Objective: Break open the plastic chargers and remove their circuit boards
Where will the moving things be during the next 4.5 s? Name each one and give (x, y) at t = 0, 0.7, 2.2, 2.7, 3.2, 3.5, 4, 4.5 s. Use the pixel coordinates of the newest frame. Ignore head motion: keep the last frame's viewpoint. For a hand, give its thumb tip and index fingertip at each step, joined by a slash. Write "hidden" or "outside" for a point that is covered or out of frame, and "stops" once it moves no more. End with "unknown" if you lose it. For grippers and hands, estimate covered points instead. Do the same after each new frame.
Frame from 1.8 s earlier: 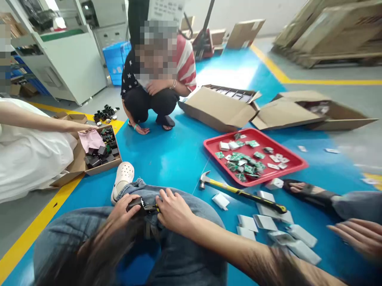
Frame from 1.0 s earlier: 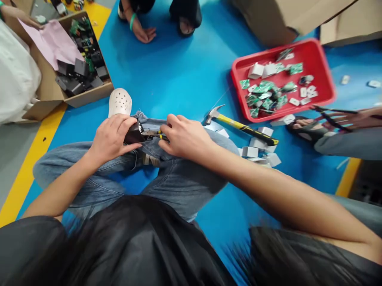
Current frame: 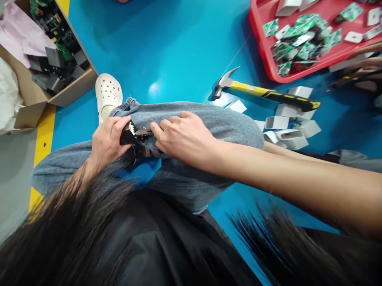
dark gray plastic charger: (128, 133) (127, 134) (104, 135) (108, 133) (115, 115) (147, 94) (187, 77) (191, 84)
black and yellow cutting pliers: (149, 134) (149, 131) (164, 124) (163, 123) (189, 100) (186, 103) (182, 108) (178, 113)
left hand: (132, 136)/(128, 118) (132, 135)/(129, 116) (115, 139)/(106, 123) (89, 118)/(122, 129) (92, 101)/(133, 101) (135, 64)/(164, 91) (148, 53)/(155, 76) (148, 68)/(152, 82)
right hand: (160, 132)/(159, 132) (156, 128)/(158, 126) (165, 129)/(171, 125) (157, 125)/(168, 127) (189, 102)/(191, 104) (185, 87)/(177, 63) (182, 80)/(186, 74) (188, 83)/(195, 77)

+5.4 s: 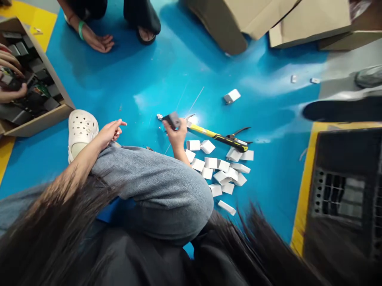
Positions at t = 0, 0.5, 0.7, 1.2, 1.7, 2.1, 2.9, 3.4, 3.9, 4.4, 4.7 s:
dark gray plastic charger: (172, 121) (167, 120) (170, 115) (163, 123) (155, 135) (163, 124) (156, 127) (156, 128) (137, 129) (137, 132) (151, 124)
left hand: (123, 117)/(126, 124) (124, 119)/(127, 125) (124, 120)/(127, 126) (123, 123)/(128, 126) (125, 125)/(128, 128) (129, 128)/(128, 129) (129, 129)/(129, 130) (129, 130)/(129, 131) (138, 133)/(137, 124) (132, 137)/(138, 131) (130, 132)/(131, 120)
right hand: (163, 121)/(168, 121) (153, 127)/(159, 127) (151, 123)/(158, 123) (157, 122)/(162, 124) (151, 135)/(155, 135) (165, 125)/(157, 127) (163, 122)/(152, 127) (153, 130)/(157, 126) (147, 132)/(145, 127) (134, 136)/(137, 124) (146, 129)/(151, 122)

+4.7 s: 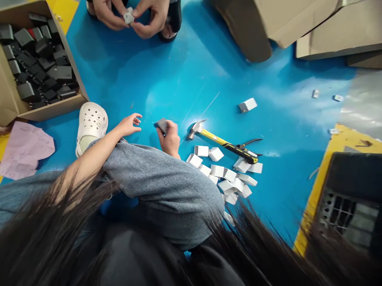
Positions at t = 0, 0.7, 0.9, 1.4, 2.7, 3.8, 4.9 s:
dark gray plastic charger: (162, 126) (159, 130) (173, 119) (169, 123) (166, 134) (168, 139) (132, 152)
left hand: (139, 131)/(141, 119) (139, 132)/(141, 122) (139, 132)/(142, 122) (140, 133)/(142, 124) (140, 134)/(141, 127) (176, 153)/(172, 123) (130, 170)/(134, 147)
right hand: (156, 130)/(161, 123) (160, 131)/(165, 121) (165, 122)/(177, 107) (162, 127)/(172, 110) (165, 135)/(168, 123) (168, 111)/(146, 145) unknown

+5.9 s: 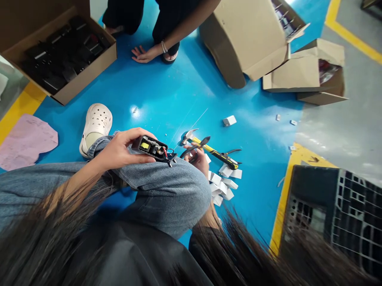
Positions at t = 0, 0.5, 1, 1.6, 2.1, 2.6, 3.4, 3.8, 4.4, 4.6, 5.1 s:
dark gray plastic charger: (152, 149) (140, 148) (141, 149) (137, 150) (136, 150) (114, 152) (116, 141) (138, 113) (143, 103) (142, 108) (142, 107)
black and yellow cutting pliers: hidden (172, 149) (181, 138) (170, 146) (172, 141) hidden hidden hidden hidden hidden hidden
left hand: (155, 163)/(154, 142) (152, 162)/(148, 145) (150, 160)/(141, 150) (143, 157)/(136, 151) (140, 157)/(135, 149) (119, 162)/(117, 147) (65, 154)/(71, 152) (79, 162)/(87, 157) (85, 158)/(94, 158) (87, 159)/(95, 160) (105, 169)/(102, 170)

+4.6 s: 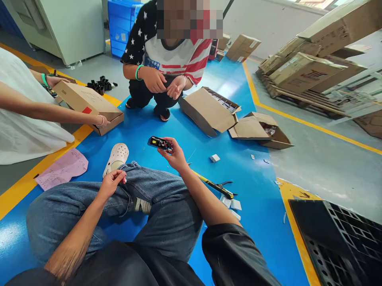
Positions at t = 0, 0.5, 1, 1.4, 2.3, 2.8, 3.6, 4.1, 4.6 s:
dark gray plastic charger: (160, 144) (161, 143) (156, 120) (156, 120) (156, 120) (156, 120) (156, 120) hidden hidden
white charger shell: hidden hidden hidden hidden hidden (194, 194) (197, 196) (204, 197) (204, 197)
left hand: (126, 172)/(125, 176) (133, 182)/(128, 185) (136, 183)/(129, 185) (153, 163)/(147, 162) unknown
right hand: (158, 149)/(161, 140) (160, 149)/(162, 140) (163, 140)/(168, 125) (185, 179)/(188, 174) (187, 200)/(189, 187) (184, 202)/(192, 191) (179, 203)/(180, 194) (185, 205)/(183, 198) (190, 221)/(198, 216)

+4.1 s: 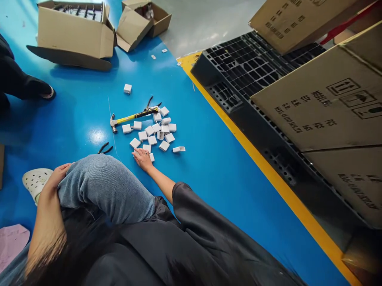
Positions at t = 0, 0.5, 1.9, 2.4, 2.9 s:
white charger shell: (147, 149) (147, 149) (151, 145) (139, 148) (142, 147)
left hand: (75, 164)/(75, 168) (78, 163)/(76, 165) (80, 161)/(80, 166) (78, 158)/(81, 161) (79, 160)/(82, 162)
right hand: (135, 157)/(132, 154) (148, 161)/(150, 152) (147, 148)/(150, 139) (140, 154)/(137, 142) (142, 153)/(139, 140)

